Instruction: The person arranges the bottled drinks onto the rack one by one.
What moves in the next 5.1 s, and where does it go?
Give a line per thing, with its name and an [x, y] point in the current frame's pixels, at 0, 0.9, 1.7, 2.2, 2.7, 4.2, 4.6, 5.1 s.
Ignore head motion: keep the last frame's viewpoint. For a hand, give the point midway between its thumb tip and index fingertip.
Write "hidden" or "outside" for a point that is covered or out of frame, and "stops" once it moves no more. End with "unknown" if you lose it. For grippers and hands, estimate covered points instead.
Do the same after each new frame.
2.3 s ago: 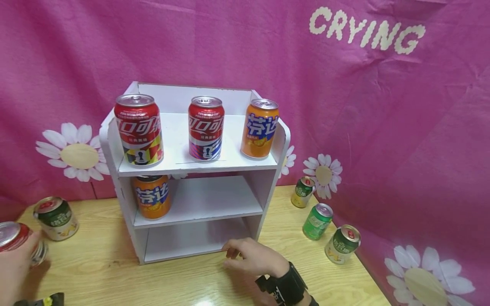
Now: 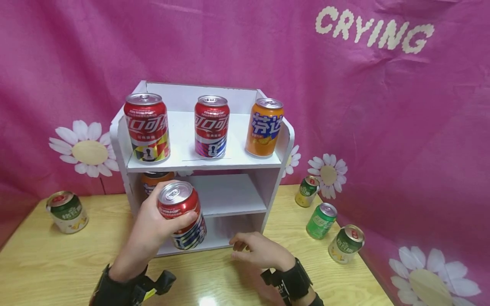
red Coca-Cola can: [182, 216] [212, 202] [213, 195] [210, 193] [206, 192] [202, 190] stops
left hand: [195, 193] [223, 185] [223, 181] [219, 180] [213, 177] [206, 186] stops
right hand: [234, 247] [234, 247] [235, 246] [236, 246] [236, 246] [237, 244] [243, 244] [244, 243]

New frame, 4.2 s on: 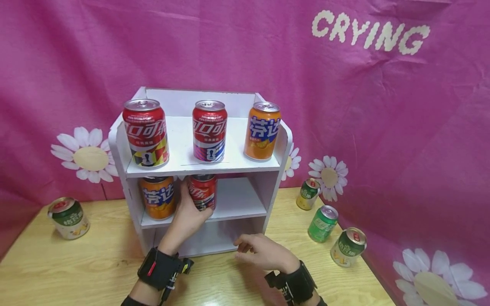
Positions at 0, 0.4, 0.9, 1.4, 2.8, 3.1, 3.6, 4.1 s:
right hand: [238, 248] [244, 248] [244, 247] [247, 245] stops

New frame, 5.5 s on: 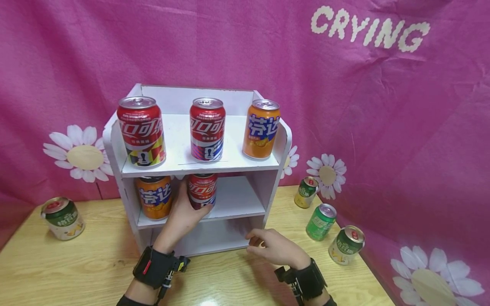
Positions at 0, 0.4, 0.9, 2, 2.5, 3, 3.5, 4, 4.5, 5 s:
green and cream kvass can: [346, 245] [346, 245] [346, 245] [342, 246] [340, 245] [334, 245] [318, 242] [303, 235] [290, 232] [264, 222]
left hand: [206, 188] [205, 191] [189, 239] [120, 229] stops
right hand: [250, 241] [252, 241] [282, 235] [343, 227] [341, 227] [332, 229] [316, 225] [303, 219] [292, 220] [266, 213]

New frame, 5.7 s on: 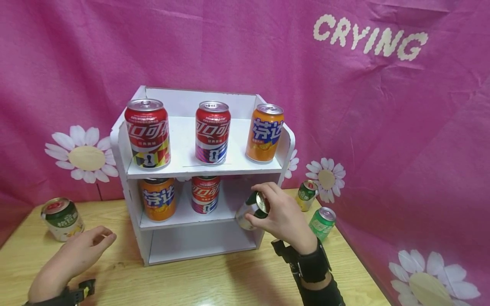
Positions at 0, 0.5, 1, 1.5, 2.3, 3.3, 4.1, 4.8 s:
green and cream kvass can: [253, 211] [250, 207] [251, 203] [251, 199] [248, 194] stops
right hand: [253, 202] [249, 195] [248, 193] [252, 188] [248, 189] stops

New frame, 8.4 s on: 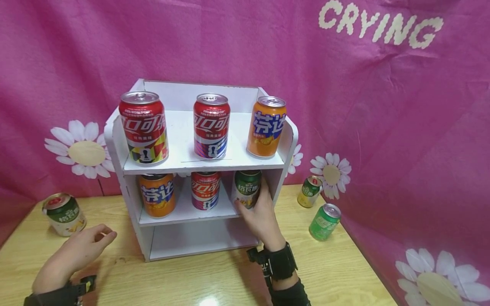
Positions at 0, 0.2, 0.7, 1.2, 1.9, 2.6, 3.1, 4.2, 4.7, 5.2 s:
right hand: [251, 186] [251, 187] [250, 187] [249, 186] [251, 185] [253, 187] [254, 206] [318, 203] [325, 206] [324, 208]

